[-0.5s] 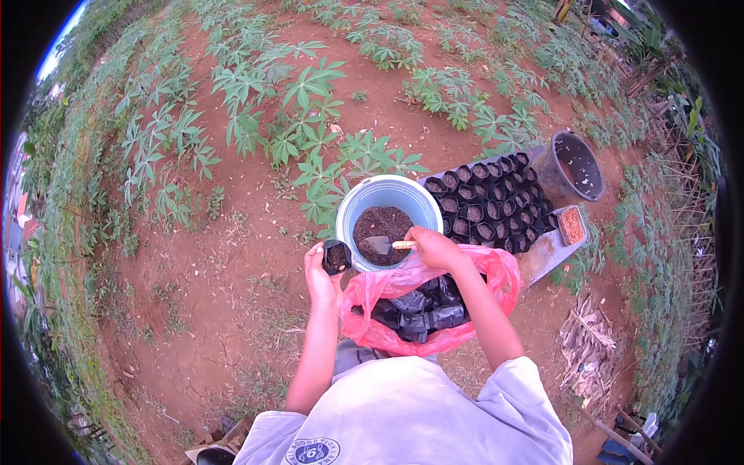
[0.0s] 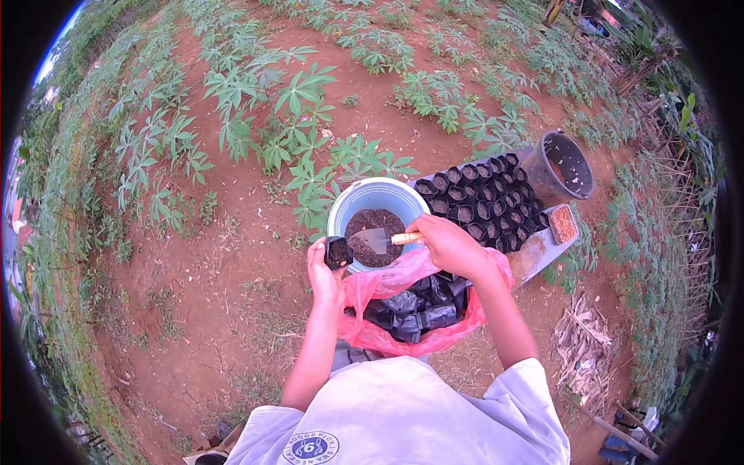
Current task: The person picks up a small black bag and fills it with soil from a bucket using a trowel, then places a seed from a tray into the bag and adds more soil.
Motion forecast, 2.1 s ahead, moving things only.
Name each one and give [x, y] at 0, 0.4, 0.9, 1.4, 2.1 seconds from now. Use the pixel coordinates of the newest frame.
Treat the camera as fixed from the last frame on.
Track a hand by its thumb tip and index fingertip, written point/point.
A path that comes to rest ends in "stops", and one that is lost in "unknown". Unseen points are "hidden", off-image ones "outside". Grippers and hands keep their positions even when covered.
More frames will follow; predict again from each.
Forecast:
small black seedling bag: [337, 252] [343, 257] [348, 259] [352, 272] [348, 275]
metal trowel with wooden handle: [386, 239] [372, 249] [372, 249] [410, 235] [385, 227]
left hand: [319, 246]/[326, 238] [327, 250]/[328, 244] [333, 252]/[333, 246] [335, 266]/[336, 260] [331, 270]/[332, 265]
right hand: [426, 241]/[418, 233] [413, 246]/[402, 239] [408, 249]/[401, 240] [439, 238]/[434, 227] [408, 230]/[397, 216]

